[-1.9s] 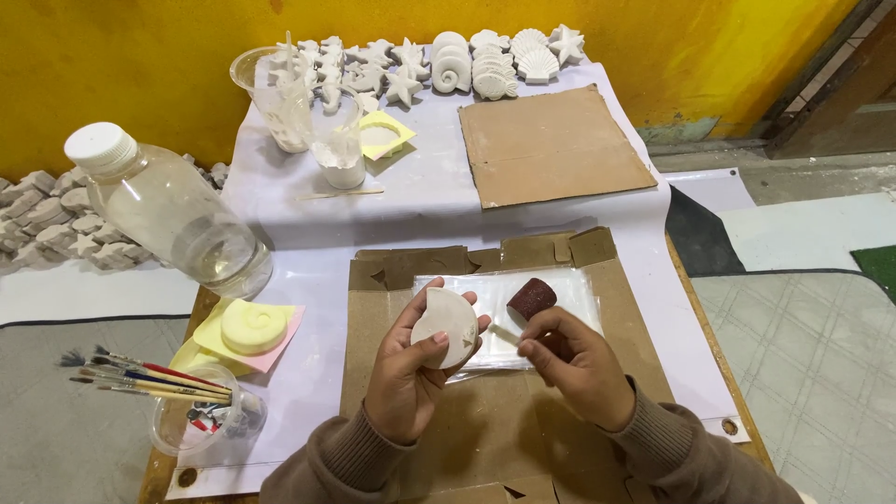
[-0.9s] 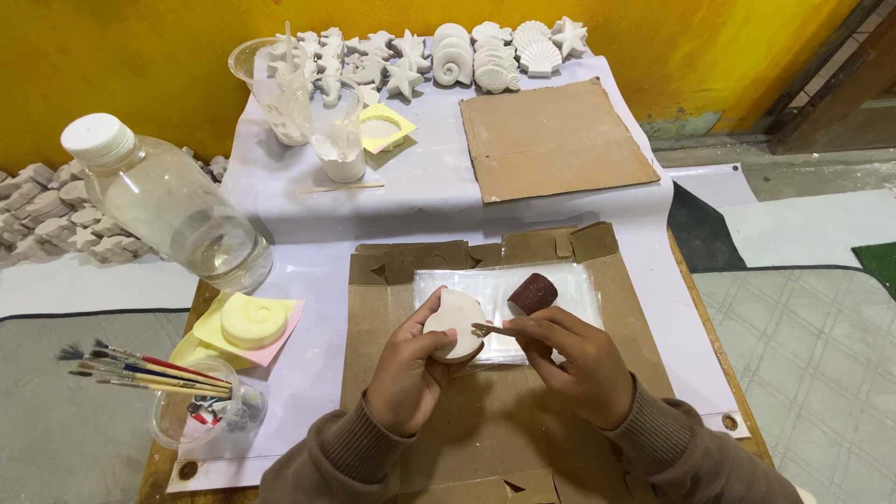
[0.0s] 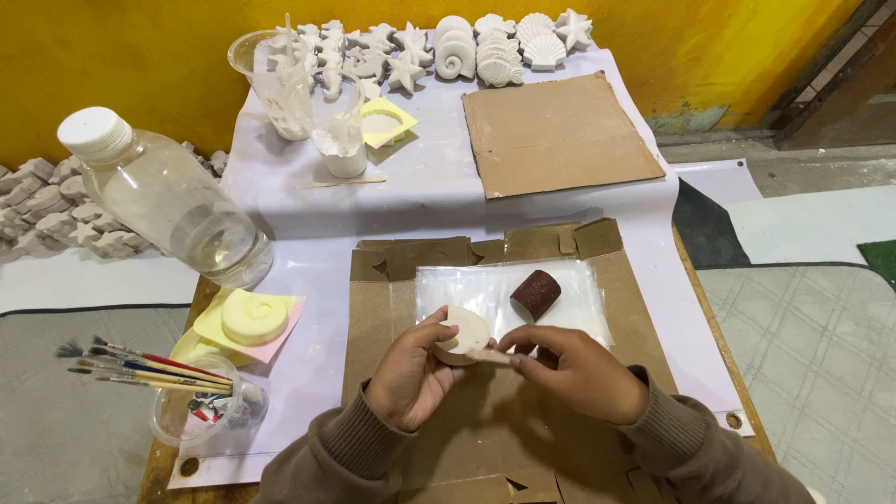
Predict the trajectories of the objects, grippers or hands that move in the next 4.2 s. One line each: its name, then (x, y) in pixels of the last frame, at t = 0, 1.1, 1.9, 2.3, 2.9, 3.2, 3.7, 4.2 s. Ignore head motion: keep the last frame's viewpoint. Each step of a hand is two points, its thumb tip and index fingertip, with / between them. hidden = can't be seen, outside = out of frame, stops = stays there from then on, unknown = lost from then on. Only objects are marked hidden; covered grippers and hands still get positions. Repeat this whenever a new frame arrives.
white plaster spiral shell: (462, 335) (474, 340) (530, 367) (621, 303) (617, 301) (617, 302) (600, 301) (595, 288)
flat wooden craft stick: (498, 358) (649, 277) (623, 354) (686, 307) (699, 267) (706, 265) (662, 297) (649, 333)
left hand: (454, 330)/(447, 311) (482, 345)/(471, 290) (537, 400)/(528, 302) (630, 348)/(613, 258) (618, 329)/(600, 255) (612, 335)/(605, 261) (595, 334)/(599, 262) (579, 271)/(589, 248)
right hand: (513, 360)/(496, 351) (666, 301)/(654, 272) (582, 427)/(561, 356) (643, 369)/(632, 304) (658, 324)/(654, 254) (662, 316)/(667, 248) (640, 359)/(608, 293) (631, 377)/(601, 321)

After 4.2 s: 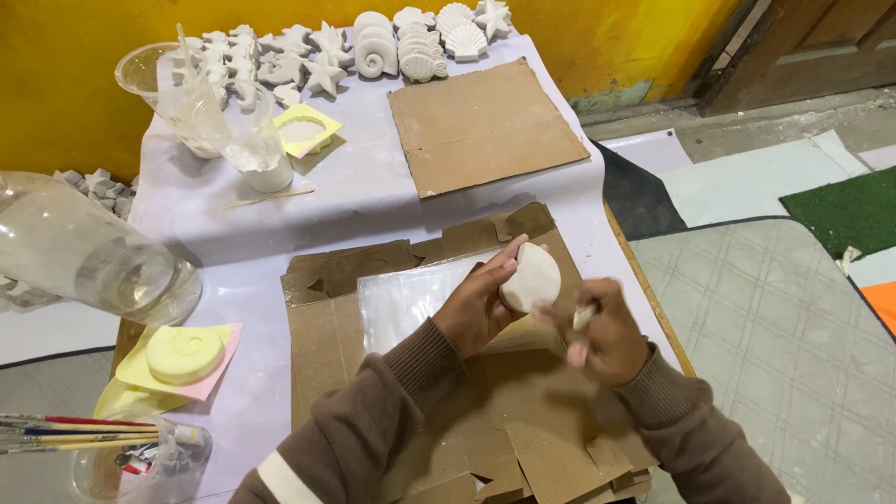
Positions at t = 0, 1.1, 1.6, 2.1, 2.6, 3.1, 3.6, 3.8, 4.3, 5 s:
white plaster spiral shell: (531, 279) (525, 291) (531, 308) (527, 308) (525, 304) (461, 279) (404, 334) (418, 345) stops
flat wooden craft stick: (584, 316) (621, 279) (574, 325) (658, 287) (578, 323) (657, 252) (459, 319) (450, 335) (575, 213) (606, 234)
left hand: (511, 264)/(522, 239) (527, 298)/(526, 243) (518, 290)/(532, 284) (519, 288)/(532, 285) (516, 288)/(530, 276) (461, 305)/(450, 246) (391, 322)/(401, 299) (411, 333)/(419, 312) stops
right hand: (571, 362)/(540, 310) (593, 325)/(578, 253) (558, 373)/(537, 318) (592, 286)/(595, 275) (552, 354)/(559, 304) (650, 273)/(651, 226) (466, 329)/(457, 310) (461, 341)/(449, 322) (583, 230)/(578, 210) (617, 244)/(608, 228)

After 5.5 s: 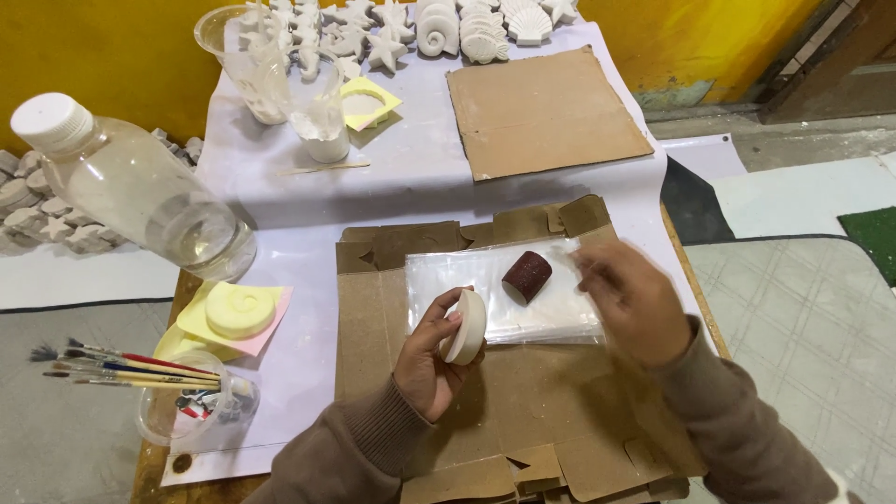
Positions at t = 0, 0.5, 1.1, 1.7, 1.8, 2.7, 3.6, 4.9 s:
white plaster spiral shell: (465, 328) (472, 337) (481, 350) (479, 345) (479, 345) (482, 346) (478, 347) (468, 337)
flat wooden craft stick: (577, 260) (503, 331) (506, 327) (520, 322) (531, 324) (510, 325) (504, 343) (496, 342)
left hand: (460, 317)/(465, 292) (466, 334)/(473, 299) (481, 346)/(488, 314) (475, 341)/(484, 309) (474, 341)/(482, 310) (478, 345)/(485, 310) (473, 342)/(482, 311) (462, 326)/(472, 303)
right hand: (585, 272)/(577, 261) (518, 338)/(508, 323) (526, 331)/(513, 317) (521, 334)/(518, 308) (528, 332)/(526, 315) (529, 330)/(511, 310) (521, 346)/(507, 334) (513, 348)/(499, 331)

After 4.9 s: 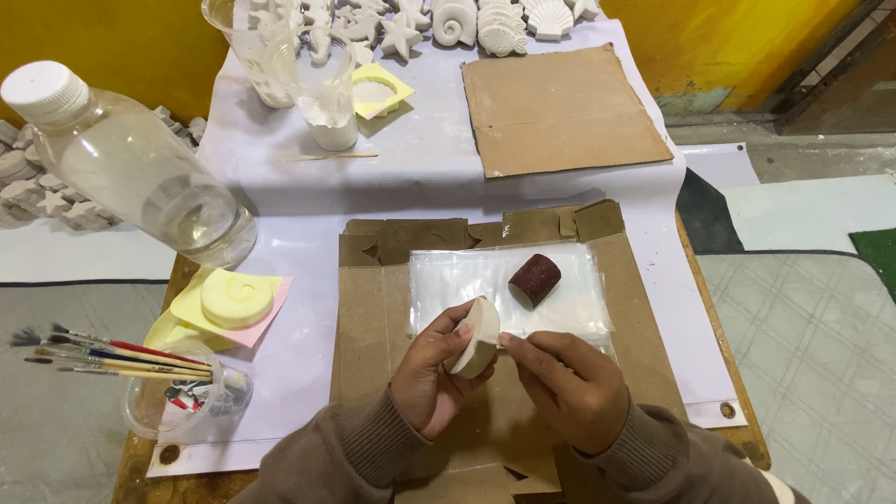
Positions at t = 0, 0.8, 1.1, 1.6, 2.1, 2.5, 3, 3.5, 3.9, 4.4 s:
flat wooden craft stick: (505, 347) (493, 354) (495, 353) (476, 362) (520, 327) (512, 339) (510, 338) (504, 353) stops
left hand: (469, 328)/(480, 304) (463, 318)/(470, 294) (464, 320)/(463, 284) (459, 327)/(469, 301) (474, 328)/(466, 291) (476, 329)/(479, 306) (472, 326)/(483, 313) (469, 322)/(479, 313) (463, 319)/(473, 311) (460, 317)/(465, 311)
right hand: (523, 354)/(510, 336) (509, 366)/(496, 347) (512, 360)/(498, 344) (500, 372)/(484, 355) (528, 335)/(521, 318) (523, 349)/(514, 330) (526, 346)/(513, 327) (514, 358)/(509, 342) stops

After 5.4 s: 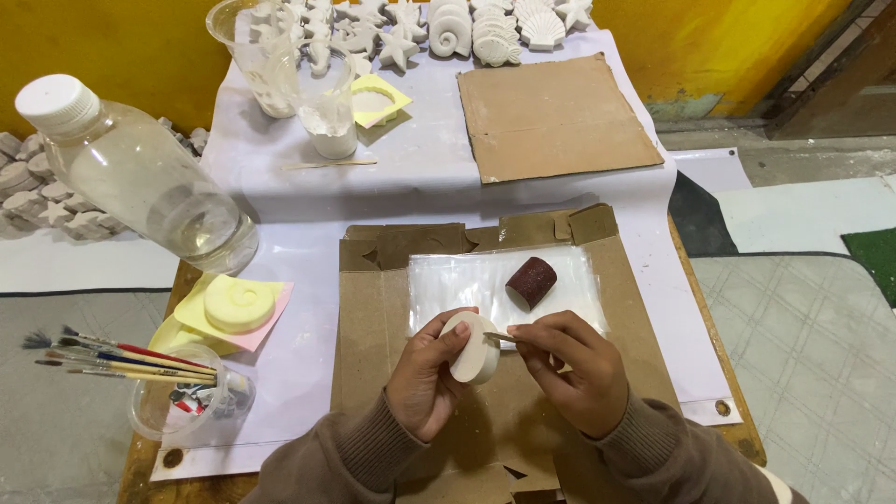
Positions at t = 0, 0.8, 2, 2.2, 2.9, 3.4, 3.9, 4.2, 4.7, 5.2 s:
white plaster spiral shell: (472, 347) (469, 345) (464, 337) (462, 336) (460, 329) (468, 334) (466, 334) stops
flat wooden craft stick: (511, 339) (494, 364) (492, 354) (478, 361) (532, 323) (503, 323) (491, 334) (487, 334) (479, 344) (472, 342)
left hand: (464, 324)/(474, 312) (461, 322)/(465, 318) (449, 316)/(449, 323) (447, 314)/(449, 318) (452, 315)/(454, 291) (463, 316)/(470, 308) (459, 316)/(467, 310) (457, 317)/(466, 310) (452, 316)/(462, 310) (450, 312)/(460, 306)
right hand: (523, 346)/(513, 329) (513, 371)/(505, 355) (510, 361)/(504, 346) (501, 372)/(491, 356) (536, 335)/(533, 314) (516, 329)/(505, 317) (508, 336)/(493, 326) (503, 336)/(490, 326) (497, 343)/(485, 333) (496, 348)/(482, 337)

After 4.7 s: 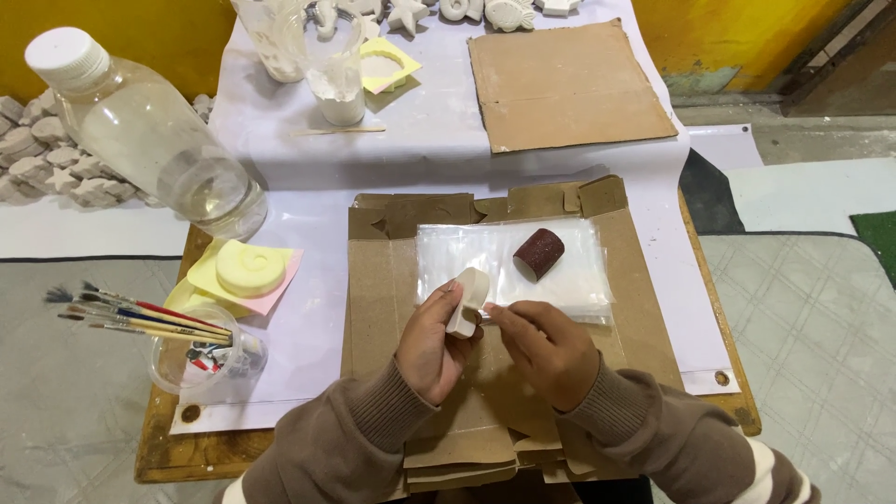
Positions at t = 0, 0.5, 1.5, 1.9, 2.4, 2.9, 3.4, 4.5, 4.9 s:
flat wooden craft stick: (486, 314) (480, 312) (479, 316) (477, 331) (479, 324) (477, 331) (491, 316) (495, 315) (507, 304)
right hand: (503, 314)/(492, 303) (502, 318)/(489, 308) (502, 323)/(490, 310) (494, 340)/(483, 323) (496, 337)/(488, 318) (496, 342)/(484, 326) (511, 320)/(502, 303) (515, 323)/(505, 309) (526, 310)/(513, 296)

